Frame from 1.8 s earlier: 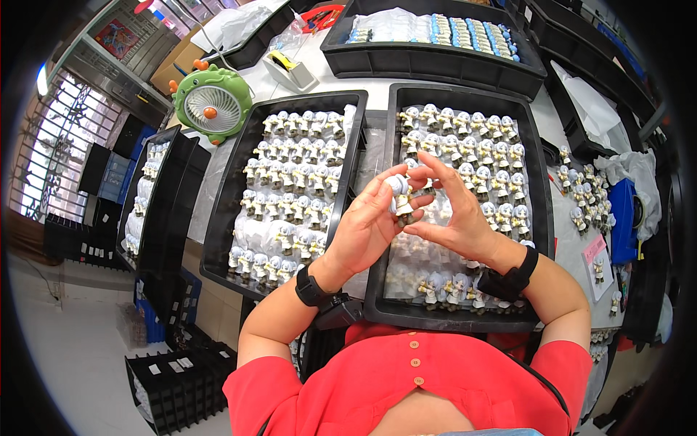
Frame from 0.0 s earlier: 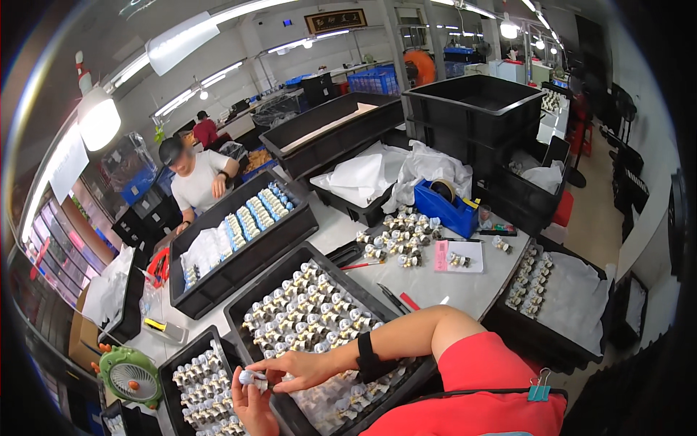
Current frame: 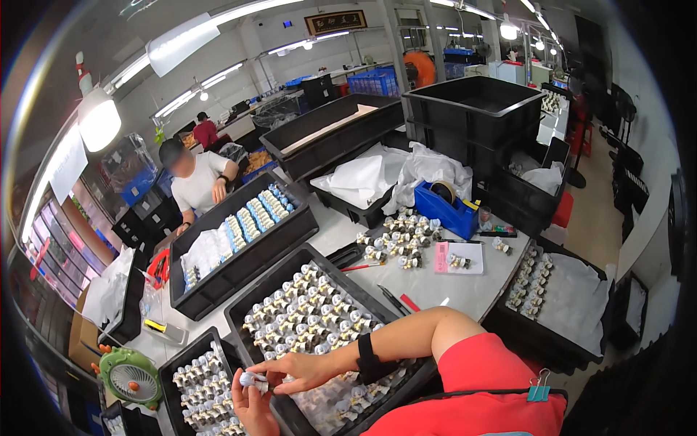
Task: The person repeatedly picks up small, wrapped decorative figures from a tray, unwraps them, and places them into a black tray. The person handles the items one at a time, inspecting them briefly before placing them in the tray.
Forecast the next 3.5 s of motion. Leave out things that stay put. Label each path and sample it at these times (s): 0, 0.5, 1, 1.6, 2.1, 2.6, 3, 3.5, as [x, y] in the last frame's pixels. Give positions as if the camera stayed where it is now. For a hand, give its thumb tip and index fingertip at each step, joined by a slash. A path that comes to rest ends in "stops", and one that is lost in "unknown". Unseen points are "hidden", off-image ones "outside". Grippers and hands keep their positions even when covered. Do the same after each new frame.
small white and gold figurine: [255, 380] [256, 382] [232, 391] [191, 421] hidden hidden hidden hidden
left hand: [252, 386]/[243, 369] [255, 386]/[243, 371] [235, 396]/[221, 378] [193, 425]/[175, 410] outside/[173, 429] outside outside outside
right hand: [279, 391]/[246, 369] [281, 392]/[248, 370] [275, 391]/[251, 379] [273, 392]/[259, 385] [281, 394]/[268, 389] stops

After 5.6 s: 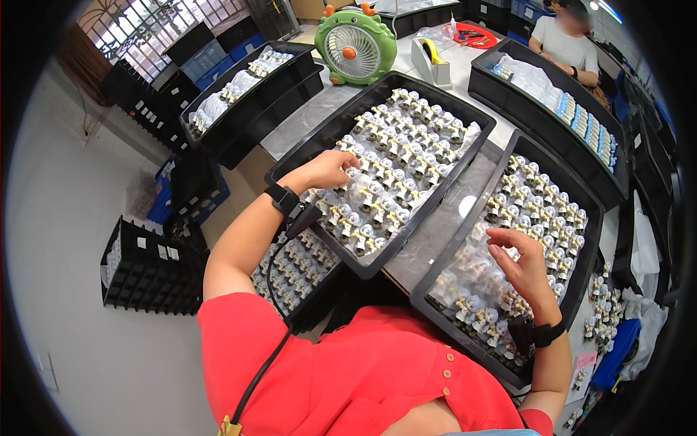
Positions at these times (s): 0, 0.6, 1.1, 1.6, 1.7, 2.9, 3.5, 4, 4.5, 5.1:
small white and gold figurine: hidden [508, 216] [500, 216] [499, 217] [492, 221] [510, 219] stops
left hand: [347, 180]/[356, 169] [367, 161]/[375, 146] [502, 249]/[511, 241] [489, 218]/[493, 191] [489, 215]/[491, 189] [504, 217]/[513, 192] [502, 210]/[508, 194] [505, 215]/[510, 196] [504, 212]/[510, 195] [501, 206]/[511, 194]
right hand: [494, 248]/[492, 233] [514, 228]/[522, 204] [505, 233]/[510, 209] [497, 231]/[507, 204] [489, 236]/[499, 207] [494, 245]/[529, 195] [494, 248]/[523, 196] [494, 249]/[520, 199] [496, 246]/[524, 199] [495, 246]/[528, 195]

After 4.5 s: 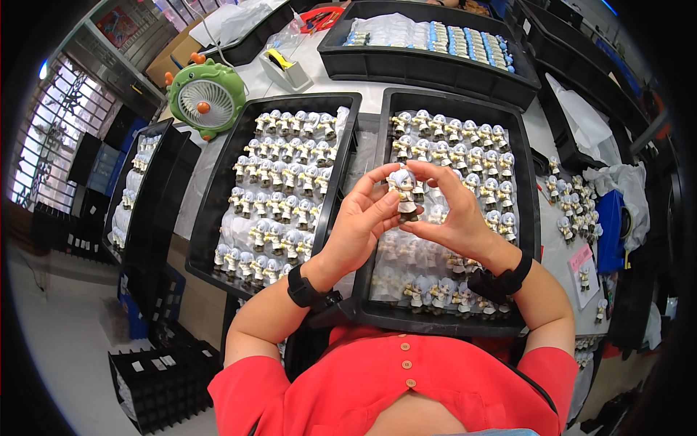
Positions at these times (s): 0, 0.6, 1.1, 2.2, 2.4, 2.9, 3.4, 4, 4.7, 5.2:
small white and gold figurine: [404, 193] [404, 191] [409, 194] [400, 207] [401, 205] [404, 200] [405, 199] [404, 202] stops
left hand: [394, 191]/[399, 166] [388, 186]/[399, 163] [389, 187]/[403, 163] [403, 215]/[421, 182] [401, 211]/[422, 180] [396, 189]/[422, 177] [391, 182]/[420, 176] [390, 182]/[417, 178] [396, 187]/[417, 182] [381, 181]/[415, 189]
right hand: [409, 225]/[412, 164] [408, 225]/[414, 157] [409, 225]/[418, 155] [401, 236]/[405, 168] [401, 237]/[408, 160] [401, 236]/[413, 155] [401, 235]/[413, 153] [405, 227]/[407, 162] [418, 198]/[410, 162] [417, 200]/[412, 161]

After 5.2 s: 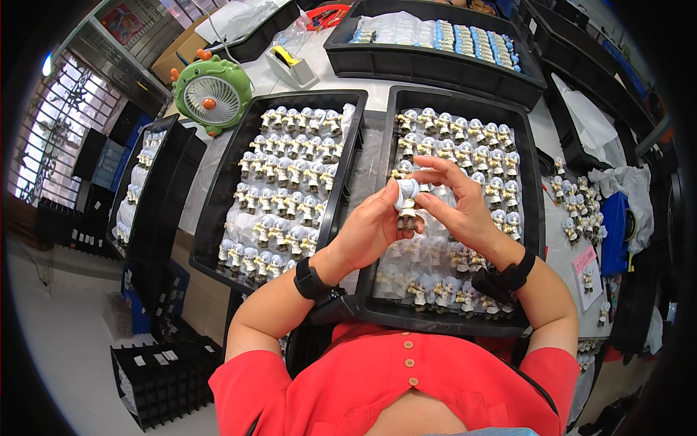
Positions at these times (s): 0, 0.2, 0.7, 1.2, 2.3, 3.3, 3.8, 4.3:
small white and gold figurine: [406, 203] [405, 202] [406, 199] [406, 200] [239, 217] [249, 225] stops
small white and gold figurine: hidden hidden hidden hidden hidden [435, 181] [410, 180] [406, 185]
left hand: [386, 178]/[420, 187] [385, 175]/[421, 184] [389, 173]/[420, 172] [392, 177]/[421, 175] [248, 215]/[241, 205] [405, 213]/[413, 194] [407, 196]/[403, 161] [407, 198]/[397, 161]
right hand: [422, 198]/[417, 159] [422, 198]/[418, 157] [408, 233]/[411, 160] [410, 232]/[411, 157] [425, 200]/[429, 142] [428, 199]/[427, 160] [413, 211]/[415, 151] [412, 221]/[414, 156]

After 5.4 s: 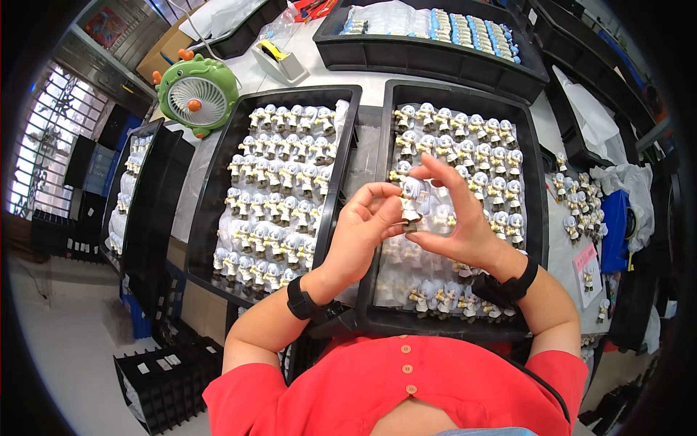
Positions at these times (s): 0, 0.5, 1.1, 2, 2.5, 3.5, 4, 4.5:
small white and gold figurine: [411, 204] [406, 210] [409, 204] [406, 199] [407, 197] [402, 196] [394, 193] [402, 187]
left hand: [398, 202]/[397, 191] [405, 213]/[411, 192] [396, 198]/[417, 186] [395, 193]/[419, 182] [393, 193]/[418, 179] [381, 188]/[393, 180] [390, 193]/[386, 175] [410, 203]/[394, 171]
right hand: [417, 233]/[422, 158] [408, 241]/[416, 164] [409, 239]/[426, 152] [408, 235]/[429, 152] [411, 233]/[430, 153] [412, 227]/[421, 158] [415, 222]/[419, 164] [421, 211]/[417, 169]

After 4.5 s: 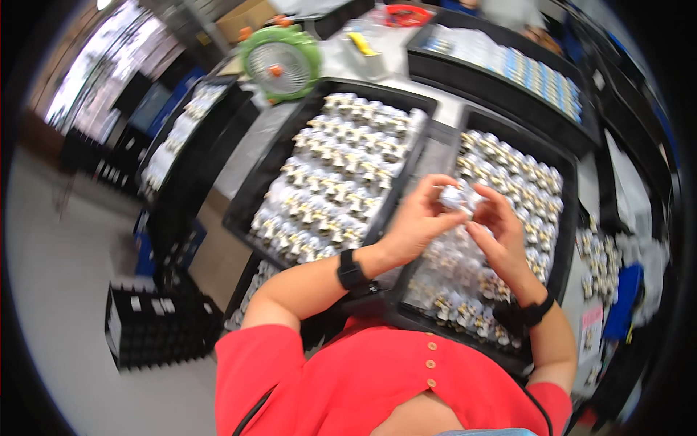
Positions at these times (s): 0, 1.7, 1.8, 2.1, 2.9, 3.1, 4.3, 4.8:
small white and gold figurine: [460, 199] [272, 202] [271, 202] [273, 202] [273, 204] [273, 202] [278, 192] [277, 188]
left hand: [463, 215]/[457, 183] [269, 198]/[269, 203] [267, 198]/[266, 202] [273, 194]/[274, 195] [269, 200]/[268, 202] [263, 202]/[264, 196] [285, 200]/[276, 190] [270, 192]/[268, 183]
right hand: [470, 226]/[475, 188] [475, 222]/[471, 207] [474, 222]/[470, 208] [473, 224]/[468, 211] [469, 228]/[465, 215] unknown

